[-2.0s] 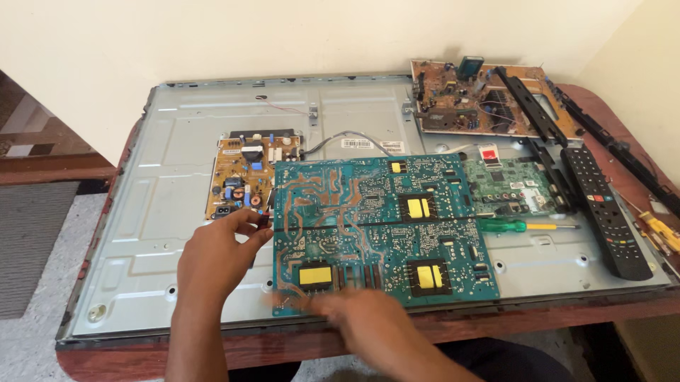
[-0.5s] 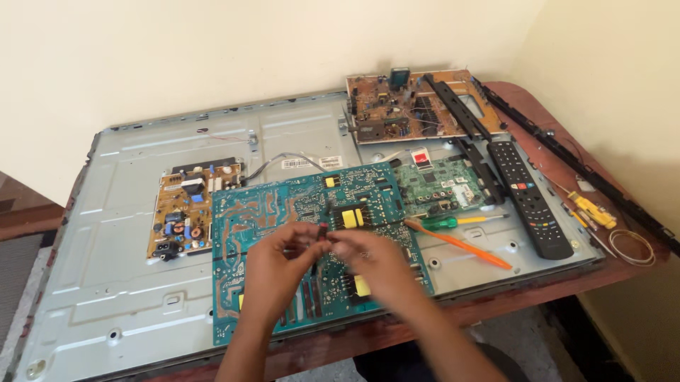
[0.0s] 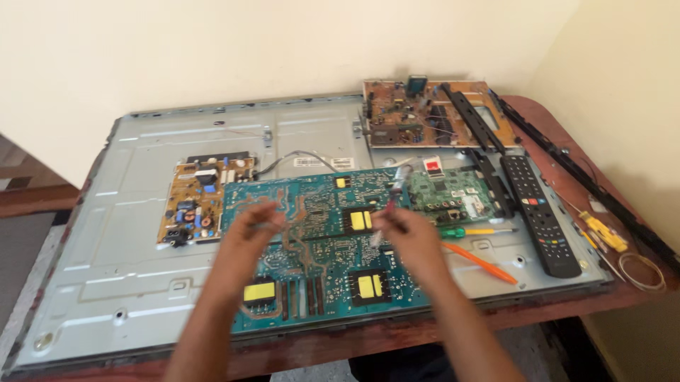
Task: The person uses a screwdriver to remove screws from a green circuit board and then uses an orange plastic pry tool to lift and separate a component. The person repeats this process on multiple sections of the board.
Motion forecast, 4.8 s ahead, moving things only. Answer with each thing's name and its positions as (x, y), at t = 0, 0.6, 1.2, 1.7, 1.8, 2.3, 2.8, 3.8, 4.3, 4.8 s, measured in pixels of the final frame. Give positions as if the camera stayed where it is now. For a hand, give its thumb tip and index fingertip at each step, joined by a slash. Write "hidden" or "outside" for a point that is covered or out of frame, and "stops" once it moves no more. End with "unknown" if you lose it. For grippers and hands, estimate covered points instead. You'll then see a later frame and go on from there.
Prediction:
small red and black scraper tool: (390, 207) (425, 200) (423, 197) (424, 197) (418, 196) (407, 193) (400, 195) (398, 192) (402, 197) (402, 198)
left hand: (281, 224)/(278, 209) (217, 229)/(222, 226) (214, 225)/(230, 227) (264, 238)/(240, 211) (333, 264)/(313, 225) (401, 326)/(394, 270) (392, 327)/(393, 268) (395, 330)/(394, 270) (393, 326)/(398, 270) (385, 315)/(397, 267)
right hand: (374, 224)/(373, 218) (414, 211)/(413, 214) (413, 209)/(411, 210) (406, 212)/(406, 202) (402, 210)/(401, 198) (395, 207)/(394, 200) (390, 205)/(391, 199) (388, 202)/(389, 197) (394, 205)/(393, 200) (394, 210)/(395, 203)

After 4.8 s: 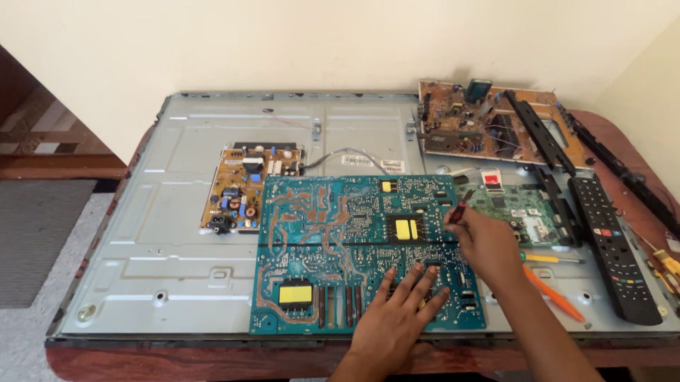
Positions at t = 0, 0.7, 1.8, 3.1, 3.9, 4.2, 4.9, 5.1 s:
right hand: (449, 224)/(450, 217) (449, 215)/(452, 207) (442, 221)/(445, 211) (453, 221)/(458, 206) stops

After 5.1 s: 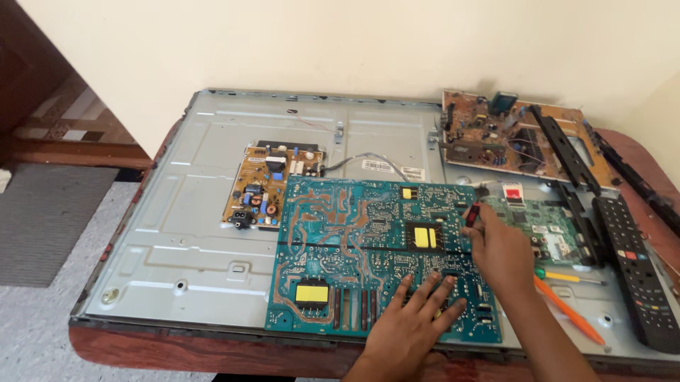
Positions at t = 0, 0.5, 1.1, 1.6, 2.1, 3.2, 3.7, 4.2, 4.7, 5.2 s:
left hand: (443, 356)/(461, 301) (435, 349)/(460, 300) (438, 342)/(460, 297) (439, 348)/(459, 302) (439, 346)/(460, 297) (438, 358)/(461, 301) (440, 349)/(463, 298) (436, 353)/(456, 298) (435, 351)/(457, 296) (435, 344)/(458, 294)

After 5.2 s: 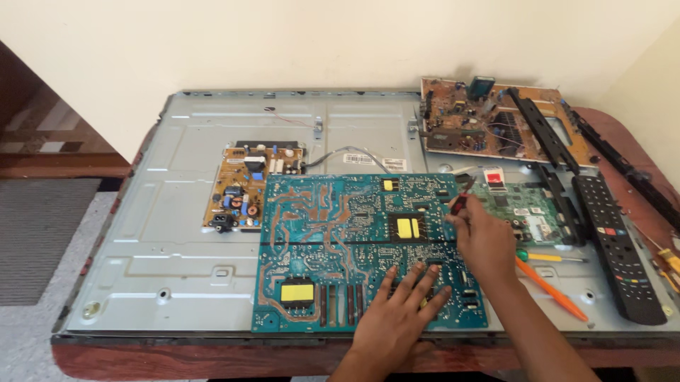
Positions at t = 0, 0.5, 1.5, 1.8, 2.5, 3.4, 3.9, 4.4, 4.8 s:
orange toothbrush: (538, 279) (538, 279) (538, 279) (538, 279) (533, 272) (504, 294) (516, 255) (482, 259) (509, 249)
small red and black scraper tool: (459, 204) (459, 199) (460, 206) (458, 204) (409, 257) (404, 266) stops
left hand: (429, 337)/(448, 287) (435, 353)/(451, 295) (431, 339)/(450, 292) (434, 352)/(450, 293) (421, 269)/(416, 264) (408, 276)/(402, 272) stops
right hand: (452, 214)/(458, 205) (451, 213)/(460, 206) (450, 220)/(458, 208) (449, 217)/(457, 204) (527, 277)/(534, 251) (520, 298)/(512, 289) (517, 271)/(511, 262) (496, 264)/(489, 254) (516, 262)/(512, 253)

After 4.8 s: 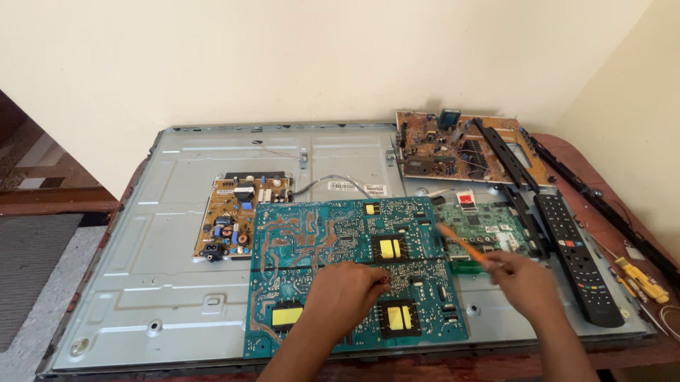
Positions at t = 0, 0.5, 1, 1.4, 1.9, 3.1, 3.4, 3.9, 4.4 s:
orange toothbrush: (480, 258) (463, 249) (475, 252) (468, 244) (398, 278) (381, 267) (358, 294) (339, 293) (312, 311)
small red and black scraper tool: (381, 280) (382, 280) (381, 281) (343, 240) (299, 221) (268, 215) (266, 217) (281, 223) (281, 228)
left hand: (389, 289)/(384, 283) (388, 288)/(384, 283) (386, 287)/(382, 284) (350, 241)/(350, 232) (308, 223)/(307, 214) (279, 216)/(280, 208) (279, 216)/(282, 208) (296, 226)/(295, 223) (296, 231)/(295, 227)
right hand: (488, 270)/(485, 262) (473, 263)/(466, 249) (484, 265)/(477, 252) (478, 265)/(466, 241) (415, 292)/(398, 281) (397, 278)/(380, 271) (383, 303)/(366, 295) (362, 307)/(334, 289) (343, 326)/(318, 307)

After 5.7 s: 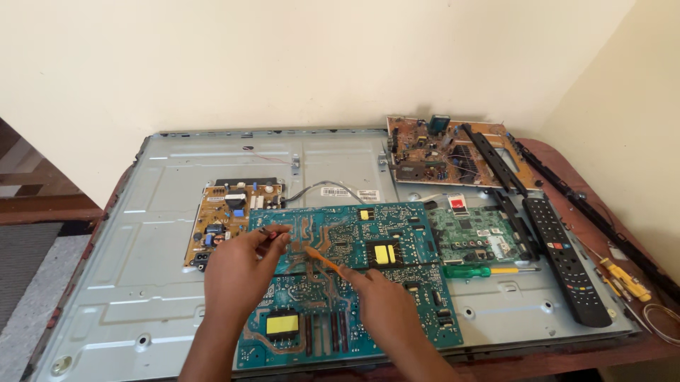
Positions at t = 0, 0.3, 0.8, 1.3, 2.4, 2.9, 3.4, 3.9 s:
orange toothbrush: (345, 274) (308, 335) (302, 347) (319, 323) (357, 330) (385, 307) (397, 283) (373, 264)
small red and black scraper tool: (269, 235) (270, 232) (269, 234) (276, 238) (291, 242) (295, 241) (299, 244) (301, 247)
left hand: (286, 237)/(284, 234) (285, 236)/(284, 230) (284, 237)/(283, 229) (290, 241)/(288, 236) (303, 246)/(299, 244) (306, 245)/(303, 241) (313, 249)/(310, 246) (313, 253)/(311, 248)
right hand: (362, 295)/(341, 270) (338, 333)/(309, 324) (323, 342)/(308, 341) (338, 325)/(317, 317) (378, 325)/(352, 321) (408, 315)/(382, 306) (420, 296)/(394, 284) (393, 280)/(374, 263)

